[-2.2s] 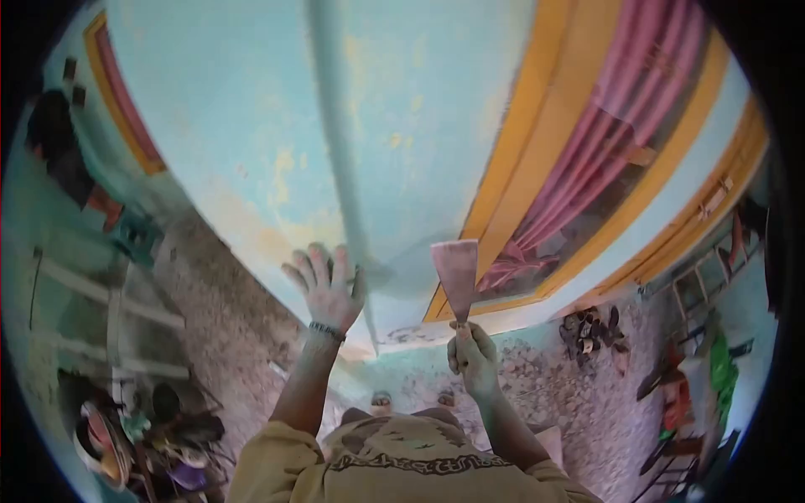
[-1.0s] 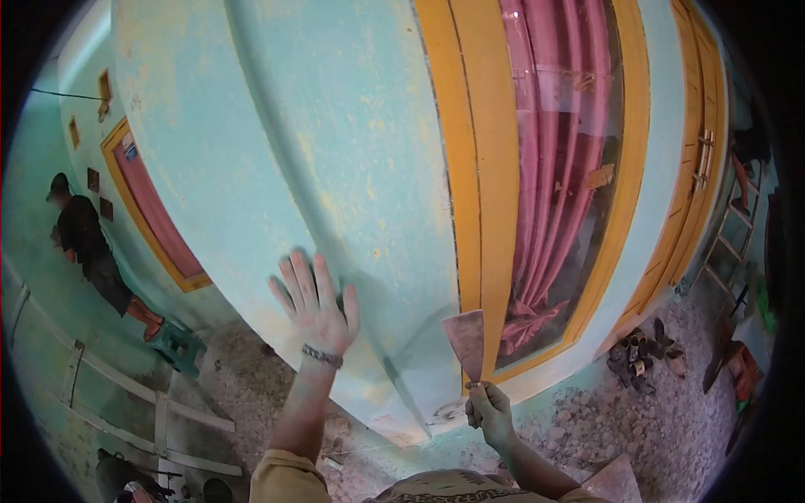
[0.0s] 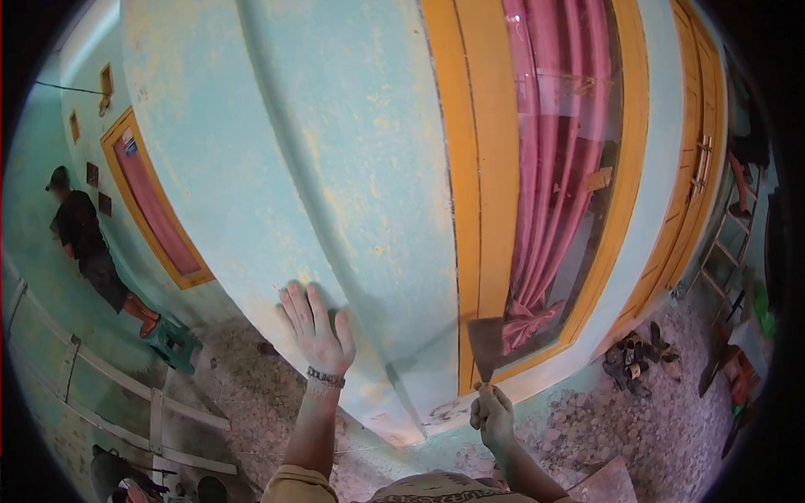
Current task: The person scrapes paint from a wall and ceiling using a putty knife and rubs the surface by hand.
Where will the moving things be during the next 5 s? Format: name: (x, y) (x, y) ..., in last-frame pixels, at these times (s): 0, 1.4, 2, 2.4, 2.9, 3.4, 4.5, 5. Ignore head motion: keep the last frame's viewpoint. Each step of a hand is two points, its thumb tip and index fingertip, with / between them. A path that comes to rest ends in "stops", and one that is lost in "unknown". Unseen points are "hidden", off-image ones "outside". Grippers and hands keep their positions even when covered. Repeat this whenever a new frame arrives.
metal putty knife with wooden handle: (485, 362) (453, 343) (481, 357) (493, 398) (496, 430) (496, 429) (475, 451) (482, 442)
left hand: (339, 313)/(307, 285) (395, 377)/(373, 353) (389, 409)/(384, 384) (387, 459)/(383, 450) (384, 474)/(377, 468) (395, 463)/(390, 458) (480, 454)/(489, 459) (485, 447)/(490, 452)
right hand: (486, 387)/(476, 389) (456, 371)/(444, 370) (484, 382)/(472, 381) (494, 415)/(486, 418) (499, 439)/(493, 446) (499, 437)/(495, 443) (481, 457)/(480, 464) (487, 450)/(486, 454)

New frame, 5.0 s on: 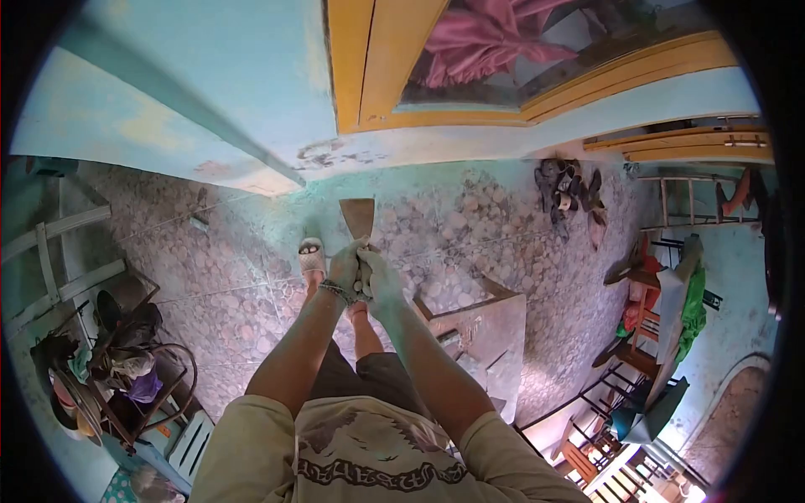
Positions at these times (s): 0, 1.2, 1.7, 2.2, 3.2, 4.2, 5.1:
metal putty knife with wooden handle: (360, 230) (382, 209) (354, 198) (436, 206) (407, 191) (358, 182) (373, 182)
left hand: (364, 237)/(371, 249) (377, 213)/(382, 225) (350, 202)/(359, 210) (344, 201)/(349, 204) (364, 172)/(367, 172) (340, 178)/(345, 182) (368, 183)/(369, 188)
right hand: (363, 250)/(361, 258) (384, 222)/(380, 232) (358, 208)/(353, 219) (422, 202)/(422, 201) (390, 190)/(388, 191) (356, 187)/(349, 188) (364, 184)/(362, 181)

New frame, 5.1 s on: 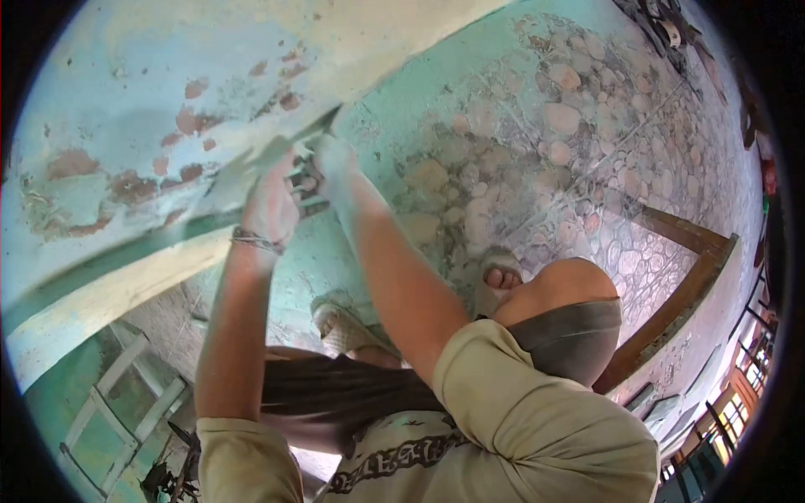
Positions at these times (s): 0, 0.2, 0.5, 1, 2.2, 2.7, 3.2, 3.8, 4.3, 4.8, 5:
metal putty knife with wooden handle: (321, 132) (294, 126) (297, 124) (318, 123) (249, 161) (247, 167) (282, 147) (324, 146) (270, 131) (261, 92) (261, 101)
left hand: (285, 146)/(302, 156) (266, 149)/(286, 148) (258, 161)/(269, 155) (247, 160)/(269, 162) (175, 208)/(187, 187) (197, 226)/(212, 211) (176, 242)/(189, 219) (290, 177)/(292, 178) (261, 124)/(263, 112) (253, 115)/(245, 110) (255, 111)/(245, 103)
right hand: (302, 152)/(294, 148) (285, 152)/(284, 140) (288, 153)/(297, 139) (298, 138)/(299, 131) (217, 195)/(232, 172) (234, 195)/(263, 164) (243, 185)/(276, 155) (346, 173)/(338, 146) (296, 149)/(278, 126) (283, 99)/(291, 81) (290, 97)/(295, 79)

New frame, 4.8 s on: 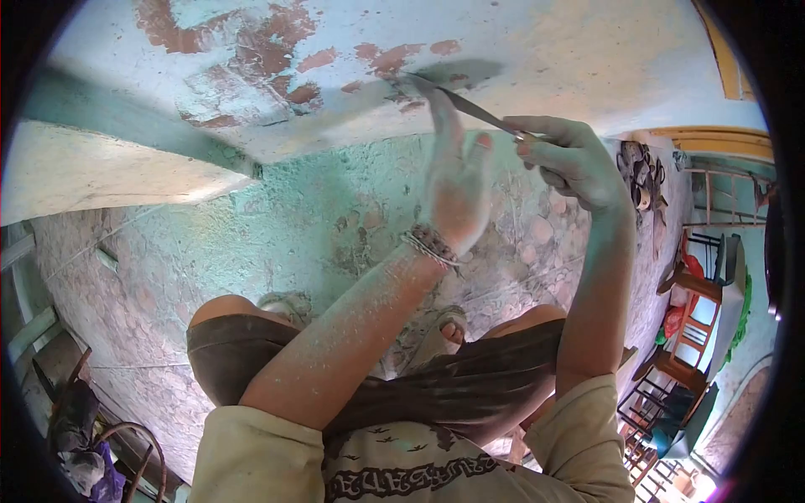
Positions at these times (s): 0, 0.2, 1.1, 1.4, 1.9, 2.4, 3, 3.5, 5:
metal putty knife with wooden handle: (484, 116) (484, 125) (504, 115) (489, 90) (436, 82) hidden hidden (481, 96) (440, 86)
left hand: (481, 133)/(429, 99) (503, 141)/(444, 98) (478, 142)/(429, 128) (527, 162)/(468, 93) (491, 111)/(502, 92) (506, 115)/(502, 83) (567, 139)/(520, 58) (562, 137)/(544, 90) (501, 166)/(462, 90)
right hand: (514, 149)/(499, 128) (526, 158)/(510, 134) (545, 156)/(527, 129) (533, 116)/(517, 74) (481, 86)/(465, 51) (500, 93)/(496, 58) (546, 89)/(533, 64) (519, 106)/(520, 84) (469, 100)/(475, 87)

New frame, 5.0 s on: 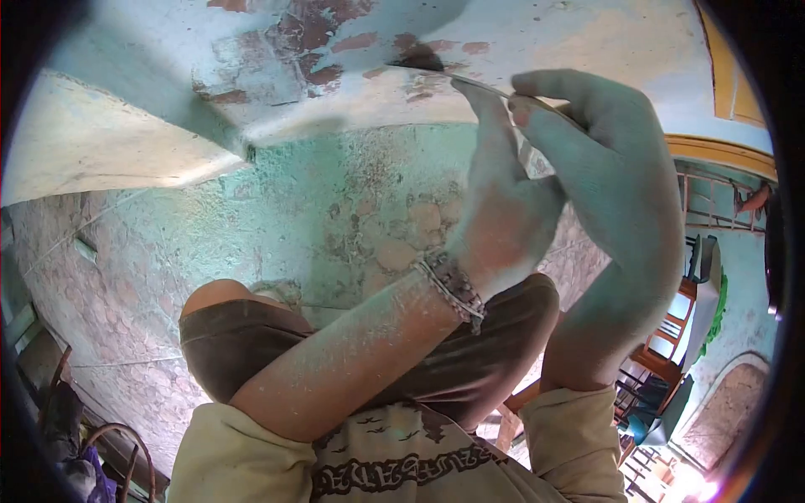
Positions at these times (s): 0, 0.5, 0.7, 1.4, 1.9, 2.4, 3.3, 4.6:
metal putty knife with wooden handle: (481, 86) (396, 126) (445, 114) (455, 110) (456, 107) (443, 109) (447, 121) (401, 120)
left hand: (524, 164)/(494, 91) (465, 158)/(457, 122) (469, 166)/(460, 117) (472, 141)/(483, 118) (474, 127)/(481, 114) (477, 137)/(473, 117) (468, 132)/(445, 99) (431, 131)/(433, 125)
right hand: (517, 106)/(514, 92) (416, 137)/(423, 139) (470, 129)/(466, 127) (486, 122)/(491, 103) (473, 125)/(480, 112) (471, 123)/(475, 108) (479, 145)/(475, 133) (423, 135)/(425, 126)

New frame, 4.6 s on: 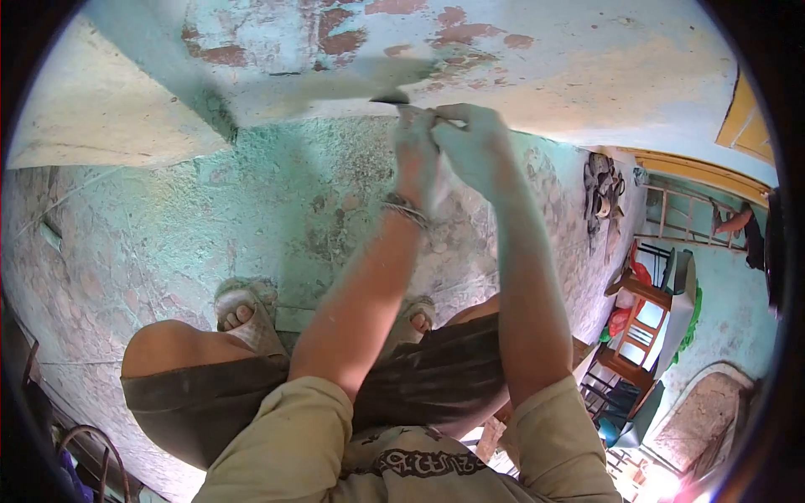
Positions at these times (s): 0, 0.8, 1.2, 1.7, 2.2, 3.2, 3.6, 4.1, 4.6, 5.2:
metal putty knife with wooden handle: (413, 108) (412, 115) (421, 119) (399, 133) (395, 109) (362, 109) (334, 119) (329, 107) (308, 118) (285, 123)
left hand: (445, 123)/(447, 118) (423, 126)/(424, 109) (423, 123)/(429, 114) (408, 134)/(408, 126) (413, 121)/(406, 107) (391, 117)/(387, 109) (381, 121)/(379, 113) (369, 113)/(344, 92) (372, 115)/(312, 93) (355, 117)/(283, 104)
right hand: (437, 127)/(436, 118) (434, 134)/(427, 128) (441, 140)/(435, 131) (413, 152)/(412, 138) (427, 132)/(414, 122) (399, 134)/(390, 121) (382, 138)/(369, 126) (382, 127)/(361, 125) (377, 132)/(353, 129) (349, 126)/(332, 127)

